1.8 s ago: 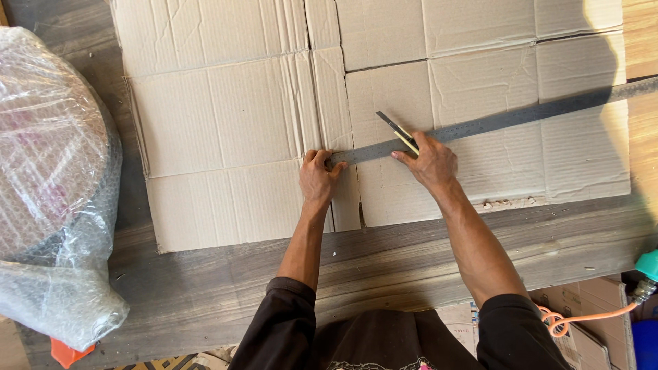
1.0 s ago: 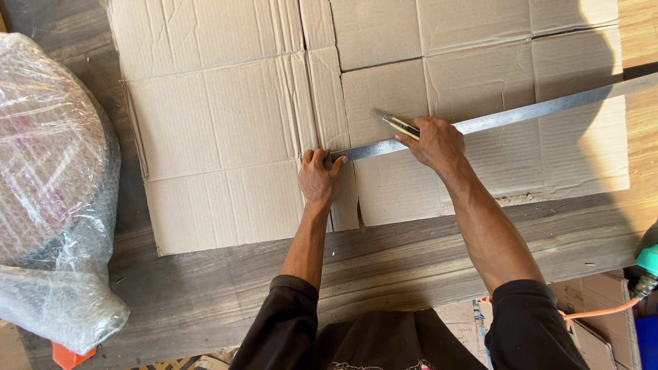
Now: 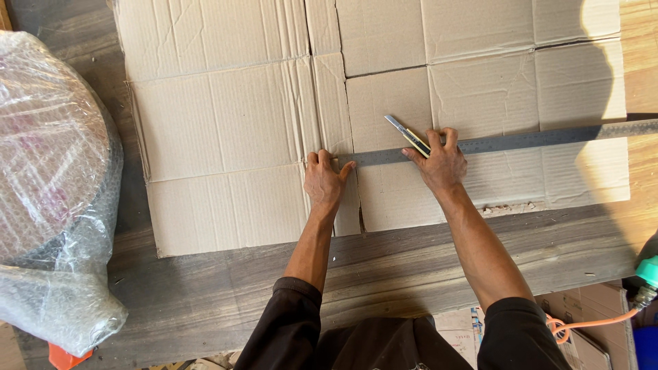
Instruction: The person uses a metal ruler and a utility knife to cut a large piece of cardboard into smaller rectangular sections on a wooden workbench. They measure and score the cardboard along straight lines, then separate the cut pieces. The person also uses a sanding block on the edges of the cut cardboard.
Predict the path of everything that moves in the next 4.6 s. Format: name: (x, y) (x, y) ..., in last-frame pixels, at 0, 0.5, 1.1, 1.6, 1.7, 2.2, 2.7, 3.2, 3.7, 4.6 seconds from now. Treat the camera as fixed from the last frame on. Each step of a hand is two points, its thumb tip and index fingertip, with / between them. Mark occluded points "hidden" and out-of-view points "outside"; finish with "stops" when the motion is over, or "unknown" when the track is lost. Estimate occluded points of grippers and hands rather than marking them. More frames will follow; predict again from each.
metal ruler: (496, 144) (511, 142) (547, 145) (575, 152) (573, 154) (555, 147) (534, 133) (524, 141) (542, 152) (586, 177)
yellow utility knife: (411, 138) (414, 132) (412, 133) (410, 140) (413, 141) (419, 124) (419, 108) (438, 118) (438, 134) (435, 137)
smaller folded cardboard panel: (221, 121) (221, 121) (221, 121) (226, 119) (228, 120) (217, 120) (225, 126) (227, 126) (218, 126) (242, 150)
narrow cardboard strip: (332, 106) (332, 106) (332, 106) (333, 105) (334, 106) (323, 112) (329, 109) (331, 110) (322, 111) (331, 136)
left hand: (355, 165)/(330, 161) (358, 164)/(330, 161) (358, 162)/(330, 162) (360, 165)/(332, 157) (362, 168)/(333, 158) (344, 175)/(320, 166) (361, 176)/(336, 165) (362, 182)/(337, 169) (347, 183)/(329, 165) (343, 208)/(342, 187)
right hand: (402, 151)/(426, 134) (405, 149)/(432, 133) (404, 150)/(432, 135) (403, 151)/(429, 142) (404, 157)/(428, 143) (408, 146)/(433, 131) (413, 124)/(441, 114) (425, 141)/(455, 125) (426, 157)/(453, 138) (429, 151)/(435, 159)

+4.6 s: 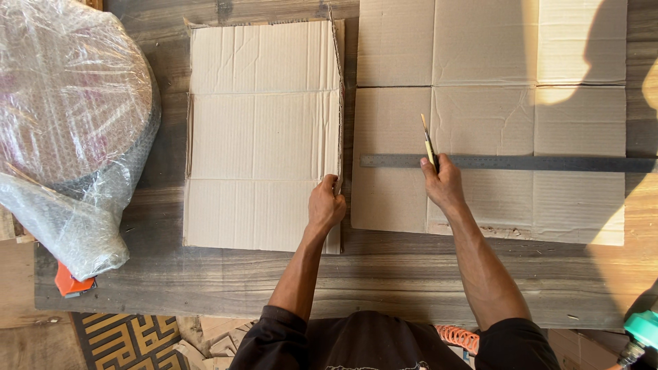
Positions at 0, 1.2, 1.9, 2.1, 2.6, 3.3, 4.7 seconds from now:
yellow utility knife: (430, 149) (364, 214) (372, 208) (374, 192) (333, 202) (292, 196) (280, 185)
smaller folded cardboard panel: (259, 137) (388, 90) (374, 92) (367, 103) (355, 170) (367, 196) (367, 193)
narrow cardboard strip: (336, 134) (373, 180) (340, 175) (311, 178) (264, 205) (267, 207) (270, 195)
left hand: (336, 200)/(339, 182) (295, 181)/(302, 177) (340, 178)/(321, 178) (320, 184)/(302, 177) (270, 211)/(255, 191) (267, 211)/(266, 195) (277, 199)/(277, 207)
right hand: (422, 160)/(427, 170) (347, 205)/(355, 207) (370, 211)/(365, 217) (374, 202)/(371, 210) (342, 215)/(341, 226) (296, 211)/(296, 209) (284, 206)/(285, 181)

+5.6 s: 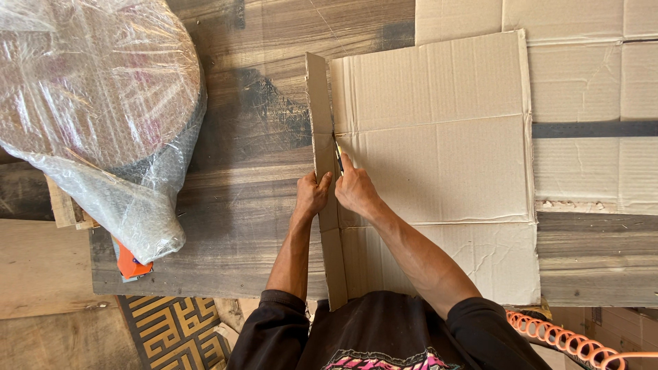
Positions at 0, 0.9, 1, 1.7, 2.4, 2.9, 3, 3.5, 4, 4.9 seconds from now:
yellow utility knife: (339, 157) (337, 157) (336, 150) (339, 166) (340, 187) (339, 202) (339, 202) (340, 217) (345, 228) (344, 236)
left hand: (325, 176)/(325, 179) (322, 177)/(322, 187) (322, 179)/(321, 190) (327, 176)/(325, 189) (321, 180)/(318, 192) (318, 181)/(317, 191) (319, 180)/(317, 192) (316, 178)/(316, 188) stops
right hand: (342, 181)/(341, 157) (346, 186)/(339, 164) (344, 178)/(337, 157) (349, 198)/(342, 175) (352, 217)/(343, 195) (351, 231)/(343, 209) (350, 230)/(341, 207) (353, 242)/(342, 221) (359, 256)/(349, 233) (356, 259)/(346, 237)

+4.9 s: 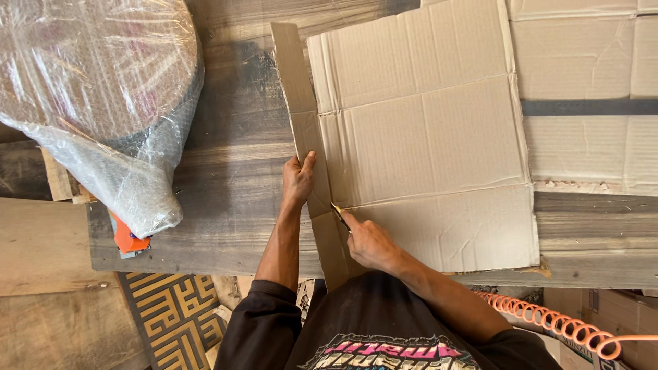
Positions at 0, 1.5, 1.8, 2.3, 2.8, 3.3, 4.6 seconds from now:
yellow utility knife: (340, 214) (451, 168) (446, 132) (326, 100) (390, 157) (447, 156) (445, 122)
smaller folded cardboard panel: (424, 142) (360, 138) (356, 89) (322, 5) (316, 27) (316, 27) outside
narrow cardboard strip: (311, 159) (314, 191) (310, 200) (290, 209) (324, 208) (405, 130) (419, 87)
left hand: (312, 155)/(315, 164) (326, 190)/(312, 173) (321, 215)/(304, 190) (304, 228)/(283, 203) (311, 223)/(317, 211) (349, 168)/(345, 146) (302, 83)/(275, 95)
right hand: (351, 236)/(342, 215) (419, 196)/(432, 199) (408, 144)/(419, 148) (322, 136)/(320, 119) (386, 164)/(379, 150) (431, 172)/(427, 172) (421, 141)/(426, 135)

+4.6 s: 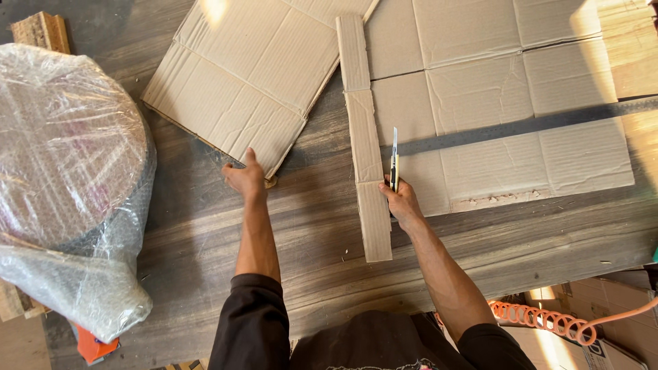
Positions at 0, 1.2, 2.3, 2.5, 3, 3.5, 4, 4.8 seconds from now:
yellow utility knife: (395, 164) (387, 166) (376, 118) (369, 145) (387, 181) stops
smaller folded cardboard panel: (257, 64) (142, 92) stops
narrow cardboard strip: (365, 139) (379, 125) (343, 124) (339, 132) (341, 114) stops
left hand: (258, 150)/(233, 165) (336, 193)/(336, 186) (373, 208)/(341, 178) (356, 201)/(330, 171) (373, 192)/(347, 163) (379, 205)/(353, 168) (379, 200)/(359, 168) (379, 202)/(359, 170)
right hand: (378, 186)/(381, 179) (362, 168)/(369, 163) (366, 144)/(371, 131) (360, 171)/(368, 158) (384, 217)/(396, 192) (385, 223)/(396, 191) stops

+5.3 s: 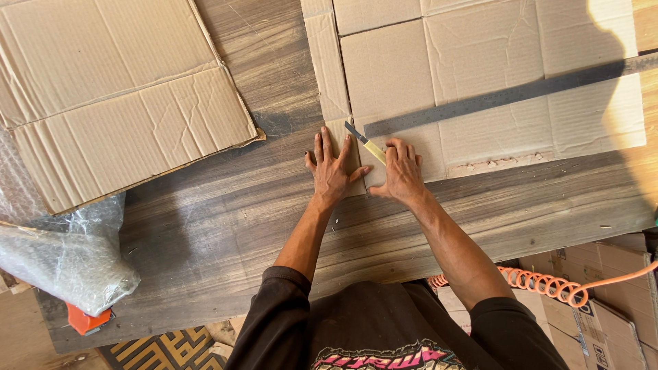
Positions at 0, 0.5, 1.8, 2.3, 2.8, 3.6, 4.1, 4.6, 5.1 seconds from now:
yellow utility knife: (371, 147) (371, 148) (378, 153) (400, 184) (366, 197) (305, 246) hidden hidden hidden
narrow cardboard strip: (330, 72) (330, 69) (330, 70) (326, 70) (333, 93) stops
orange tape dispenser: (86, 319) (86, 319) (86, 319) (86, 319) (86, 319) (86, 319) (86, 319) (66, 313) (33, 361)
left hand: (369, 170)/(348, 136) (369, 170)/(348, 136) (369, 170)/(350, 138) (368, 168)/(350, 141) (331, 190)/(304, 173) (189, 311)/(151, 335) (104, 334)/(50, 353) (107, 316)/(89, 317) outside
right hand: (372, 192)/(387, 158) (371, 189)/(389, 159) (377, 164)/(384, 166) (398, 194)/(401, 190) (373, 209)/(371, 204) (239, 265)/(224, 255) (112, 334)/(79, 330) (109, 318)/(71, 314) (96, 336)/(47, 320)

